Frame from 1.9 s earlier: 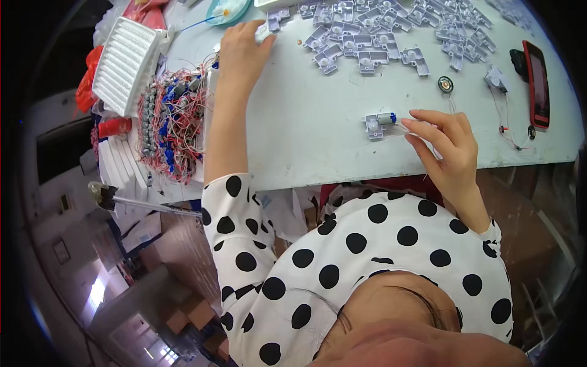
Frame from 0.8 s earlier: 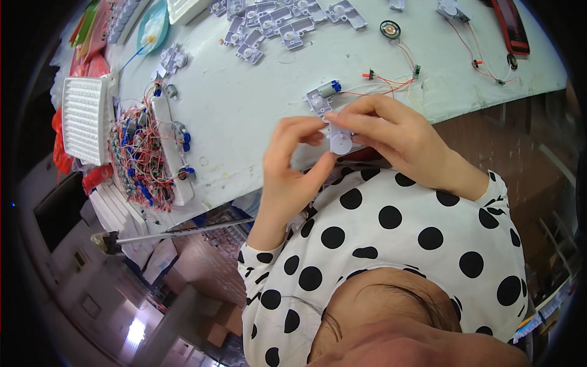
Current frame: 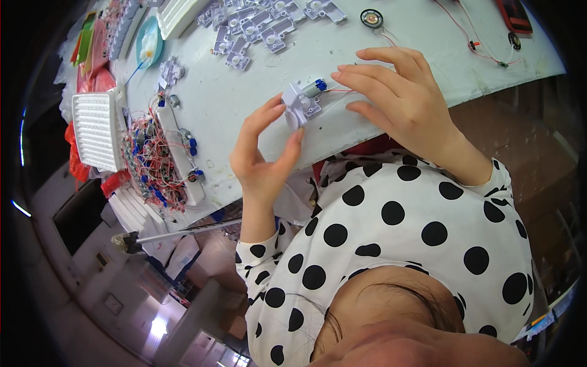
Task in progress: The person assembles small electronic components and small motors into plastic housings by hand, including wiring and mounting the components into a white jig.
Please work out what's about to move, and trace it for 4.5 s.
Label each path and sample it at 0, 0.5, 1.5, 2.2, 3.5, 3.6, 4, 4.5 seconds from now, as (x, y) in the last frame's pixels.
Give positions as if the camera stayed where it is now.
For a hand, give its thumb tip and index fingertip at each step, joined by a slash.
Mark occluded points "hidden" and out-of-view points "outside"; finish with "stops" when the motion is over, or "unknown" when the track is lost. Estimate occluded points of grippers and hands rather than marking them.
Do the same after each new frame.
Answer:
lavender plastic housing base: (310, 106) (310, 106) (313, 104) (316, 103) (309, 98) (308, 98) (311, 99) (319, 92)
lavender plastic housing cover: (294, 106) (302, 100) (312, 91) (309, 96) (315, 95) (314, 95) (316, 96) (316, 87)
left hand: (296, 131)/(283, 108) (297, 127)/(285, 102) (305, 124)/(303, 99) (312, 118)/(307, 97) (292, 113)/(286, 90) (291, 113)/(286, 90) (297, 104)/(293, 94) (320, 117)/(300, 89)
right hand: (359, 105)/(342, 76) (360, 97)/(350, 86) (351, 95)/(340, 84) (331, 82)/(306, 73) (308, 74)/(291, 72) (308, 74)/(291, 72) (309, 76)/(292, 72) (328, 82)/(296, 77)

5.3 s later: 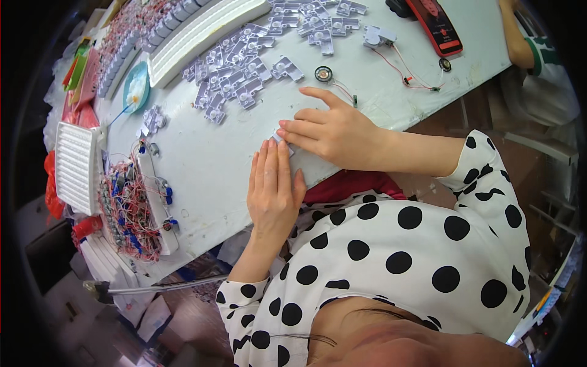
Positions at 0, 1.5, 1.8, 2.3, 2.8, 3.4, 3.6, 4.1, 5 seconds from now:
lavender plastic housing base: (286, 149) (375, 60) (375, 60) (375, 60) (375, 60) (375, 60) (375, 60) (375, 60) hidden
lavender plastic housing cover: (279, 140) (377, 56) (377, 56) (377, 56) (377, 56) (377, 56) (377, 56) (377, 56) hidden
lavender plastic housing base: (286, 70) (295, 92) (262, 143) (255, 147) (255, 147) (255, 147) (255, 147) (255, 147) hidden
lavender plastic housing base: hidden hidden (246, 97) (246, 97) (250, 97) (236, 127) (236, 127) (236, 127) hidden
left hand: (292, 169)/(280, 142) (206, 165)/(191, 143) (178, 214)/(160, 203) (174, 221)/(157, 211) (176, 219)/(160, 210) (145, 251)/(132, 248) (145, 254)/(136, 251) (174, 236)/(168, 235) (163, 249)/(156, 247)
right hand: (305, 140)/(284, 131) (313, 98)/(304, 77) (289, 137)/(268, 125) (280, 122)/(255, 104) (271, 92)/(255, 81) (276, 110)/(256, 96) (285, 119)/(263, 106) (274, 121)/(248, 116) (163, 206)/(158, 213)

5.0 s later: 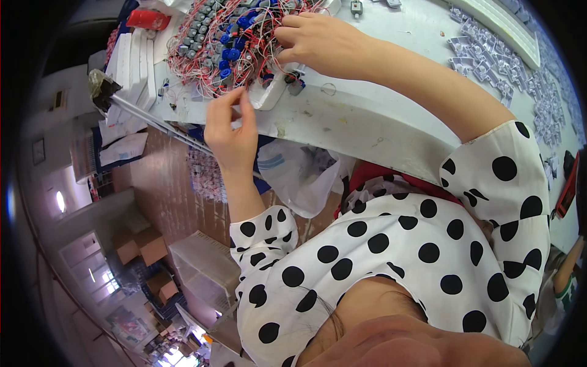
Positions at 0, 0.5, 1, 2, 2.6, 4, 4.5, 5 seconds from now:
blue-capped motor with wires and speaker: hidden hidden hidden hidden hidden (282, 105) (280, 101) (240, 98)
small round speaker with wires: hidden (288, 78) (288, 78) (288, 78) (288, 78) (270, 76) (262, 75) (264, 78)
left hand: (248, 97)/(243, 88) (237, 90)/(237, 80) (236, 94)/(241, 84) (255, 64)/(257, 64) (254, 63)/(250, 73) (272, 110)/(269, 102) (270, 105)/(269, 97) (233, 104)/(228, 96)
right hand: (300, 57)/(283, 57) (279, 54)/(282, 51) (272, 49)/(273, 46) (263, 47)/(263, 42) (288, 47)/(284, 43) (271, 77)/(277, 76) (263, 76)/(266, 72) (261, 80)/(267, 73)

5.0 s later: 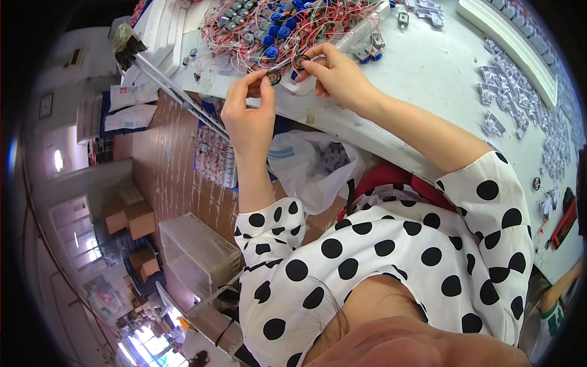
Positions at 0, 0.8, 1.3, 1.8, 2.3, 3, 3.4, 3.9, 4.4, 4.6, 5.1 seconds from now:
blue-capped motor with wires and speaker: (273, 77) (325, 108) (301, 104) (322, 88) (322, 77) (304, 75) (282, 64) (268, 56) (269, 56) (266, 62) (411, 119)
small round speaker with wires: (302, 62) (295, 77) (295, 77) (295, 77) (295, 77) (295, 77) hidden hidden hidden hidden hidden
left hand: (265, 81)/(262, 72) (315, 109)/(317, 99) (288, 103)/(293, 93) (318, 91)/(314, 81) (318, 73)/(319, 63) (283, 70)/(283, 62) (255, 54)/(256, 45) (257, 40)/(254, 27) (270, 61)/(261, 57) (252, 77)/(254, 70) (334, 114)/(338, 105)
right hand: (299, 64)/(304, 60) (320, 68)/(317, 82) (325, 86)/(325, 88) (333, 67)/(326, 76) (335, 70)/(327, 77) (313, 86)/(312, 81) (296, 73)/(295, 65) (276, 60)/(277, 60) (262, 50)/(265, 47) (273, 52)/(276, 49) (366, 93)/(368, 94)

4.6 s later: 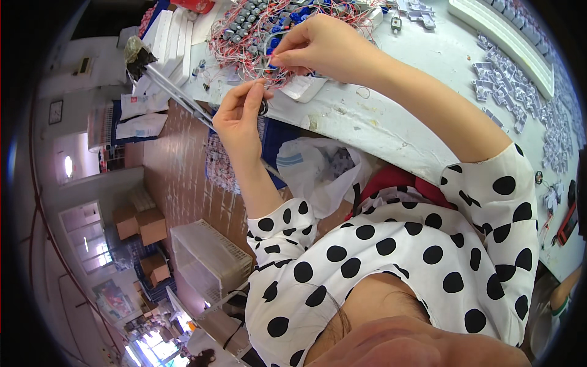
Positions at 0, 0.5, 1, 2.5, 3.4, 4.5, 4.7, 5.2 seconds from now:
blue-capped motor with wires and speaker: (270, 72) (406, 120) (472, 145) (482, 183) (482, 180) (485, 182) (484, 185) (480, 187)
left hand: (257, 86)/(259, 79) (334, 118)/(337, 110) (464, 155)/(466, 124) (468, 182)/(484, 176) (468, 185)/(480, 173) (471, 186)/(484, 176) (472, 188)/(481, 176) (470, 188)/(477, 177)
right hand: (275, 63)/(279, 59) (361, 97)/(364, 98) (509, 114)/(488, 96) (483, 193)/(489, 180) (487, 193)/(493, 191) (490, 193)/(495, 192) (492, 195)/(499, 189) (485, 201)/(493, 184)

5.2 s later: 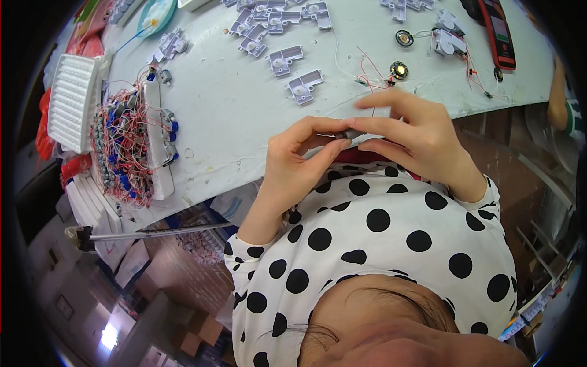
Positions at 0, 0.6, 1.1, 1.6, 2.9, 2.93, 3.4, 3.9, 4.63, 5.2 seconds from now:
lavender plastic housing base: (304, 87) (305, 101) (306, 116) (309, 120) (317, 128) (317, 128) (293, 126) (294, 129) (308, 127) (309, 128)
blue-capped motor with wires and speaker: (349, 133) (327, 90) (320, 107) (323, 110) hidden hidden (310, 108) (313, 109) hidden hidden
lavender plastic housing cover: hidden hidden hidden (180, 41) (302, 114) (302, 114) (278, 122) (283, 121) (296, 120) (298, 119)
left hand: (342, 143)/(341, 123) (305, 121)/(297, 87) (309, 134)/(301, 95) (187, 43)/(178, 33) (297, 142)/(298, 121) (297, 142)/(297, 121) (283, 146)/(273, 125) (283, 143)/(282, 127) (291, 150)/(296, 127) (291, 152)/(300, 127)
right hand: (369, 142)/(357, 120) (342, 97)/(336, 88) (333, 112)/(324, 105) (340, 113)/(327, 110) (317, 118)/(313, 103) (316, 119)/(312, 103) (338, 108)/(325, 98) (340, 107)/(327, 101) (327, 131)/(314, 117) (328, 134)/(309, 120)

